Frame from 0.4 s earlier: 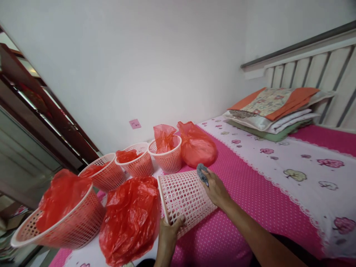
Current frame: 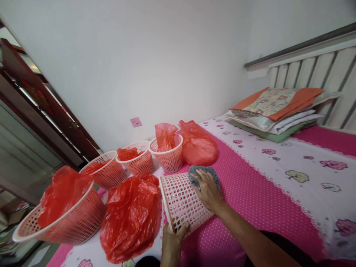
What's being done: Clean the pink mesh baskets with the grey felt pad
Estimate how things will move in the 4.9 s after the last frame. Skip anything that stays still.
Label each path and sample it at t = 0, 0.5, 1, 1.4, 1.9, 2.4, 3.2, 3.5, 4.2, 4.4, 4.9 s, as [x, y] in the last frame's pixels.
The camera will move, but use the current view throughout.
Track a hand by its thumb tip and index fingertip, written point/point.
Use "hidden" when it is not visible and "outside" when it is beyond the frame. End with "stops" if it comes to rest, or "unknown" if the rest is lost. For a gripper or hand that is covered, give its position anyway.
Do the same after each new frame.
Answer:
grey felt pad: [202, 177] [177, 192] [179, 197] [191, 182] [202, 175] [202, 175] [185, 185] [178, 193] [186, 187] [196, 181] [204, 175]
left hand: [189, 220]/[187, 220] [188, 226]/[185, 219] [187, 223]/[184, 220] [187, 222]/[185, 221] [187, 231]/[187, 225] [186, 214]/[181, 215] [190, 231]/[188, 229] [186, 226]/[184, 224] [189, 225]/[187, 222] [189, 224]/[187, 223] [184, 223]/[178, 216]
right hand: [193, 184]/[190, 174] [172, 218]/[162, 198] [176, 225]/[165, 206] [189, 196]/[180, 183] [201, 180]/[201, 170] [201, 181]/[201, 172] [175, 200]/[168, 186] [170, 221]/[161, 200] [184, 207]/[173, 191] [191, 192]/[184, 180] [201, 181]/[199, 172]

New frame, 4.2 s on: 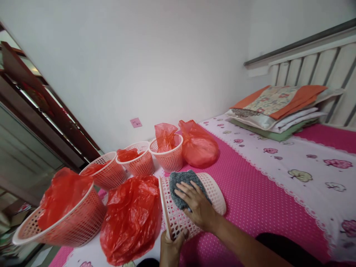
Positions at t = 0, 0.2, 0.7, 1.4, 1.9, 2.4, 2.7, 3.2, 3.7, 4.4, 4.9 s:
pink mesh basket: [191, 203] [191, 205] [191, 203] [193, 210] [194, 208] [195, 208] [195, 211] stops
grey felt pad: [186, 188] [197, 181] [205, 176] [205, 181] [180, 194] [180, 195] [181, 193] [200, 180] [204, 177] [205, 176] [204, 180]
left hand: [190, 227]/[188, 224] [190, 226]/[188, 225] [185, 225]/[179, 218] [194, 233]/[191, 231] [189, 233]/[188, 227] [190, 237]/[190, 229] [192, 239]/[191, 234] [192, 238]/[191, 234] [192, 241]/[191, 236] [192, 231]/[188, 230] unknown
right hand: [185, 208]/[174, 192] [192, 193]/[185, 181] [202, 181]/[200, 172] [194, 187]/[190, 179] [170, 223]/[163, 207] [175, 222]/[165, 206] [177, 213]/[166, 201] [193, 187]/[189, 179] [202, 181]/[200, 174] [204, 180]/[201, 173] [193, 183]/[191, 177]

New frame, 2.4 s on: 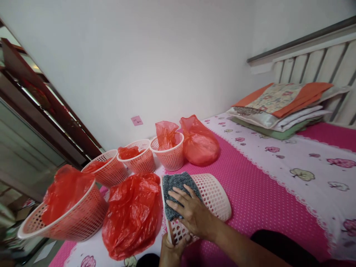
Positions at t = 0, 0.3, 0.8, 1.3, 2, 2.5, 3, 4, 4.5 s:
grey felt pad: [180, 193] [181, 190] [200, 178] [205, 175] [205, 174] [204, 178] [180, 189] [180, 200] [189, 184]
right hand: [175, 219]/[165, 203] [177, 210]/[167, 198] [194, 185]/[189, 177] [202, 179]/[200, 172] [204, 178]/[201, 171] [193, 181]/[191, 175] [171, 209]/[165, 193] [178, 228]/[166, 213] [188, 201]/[178, 189]

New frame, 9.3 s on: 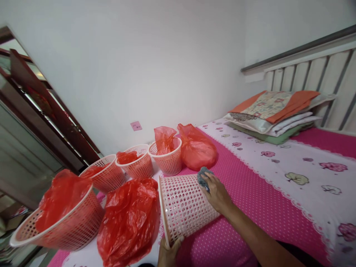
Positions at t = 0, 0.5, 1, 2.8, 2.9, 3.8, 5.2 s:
grey felt pad: [204, 179] [205, 179] [206, 177] [181, 202] [181, 202] [205, 179] [209, 183]
left hand: [183, 233]/[183, 229] [178, 231]/[173, 220] [184, 218]/[183, 215] unknown
right hand: [202, 185]/[200, 175] [205, 186]/[200, 177] [205, 184]/[202, 175] [170, 233]/[163, 209] [172, 232]/[164, 209] [199, 186]/[200, 174] [197, 184]/[195, 182]

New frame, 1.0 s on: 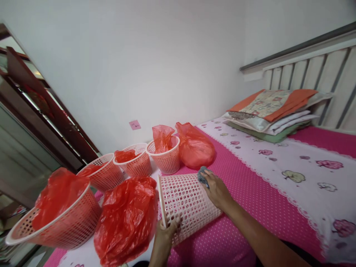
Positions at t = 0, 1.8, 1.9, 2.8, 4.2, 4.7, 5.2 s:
pink mesh basket: [188, 204] hidden hidden [187, 202] hidden hidden [195, 217]
grey felt pad: [203, 176] [178, 200] [178, 200] [202, 177] [206, 181] [179, 191] [177, 197]
right hand: [202, 182]/[199, 174] [166, 230]/[160, 207] [168, 229]/[161, 207] [196, 185]/[198, 172] [194, 183]/[193, 180] [168, 205]/[164, 193] [163, 222]/[159, 200]

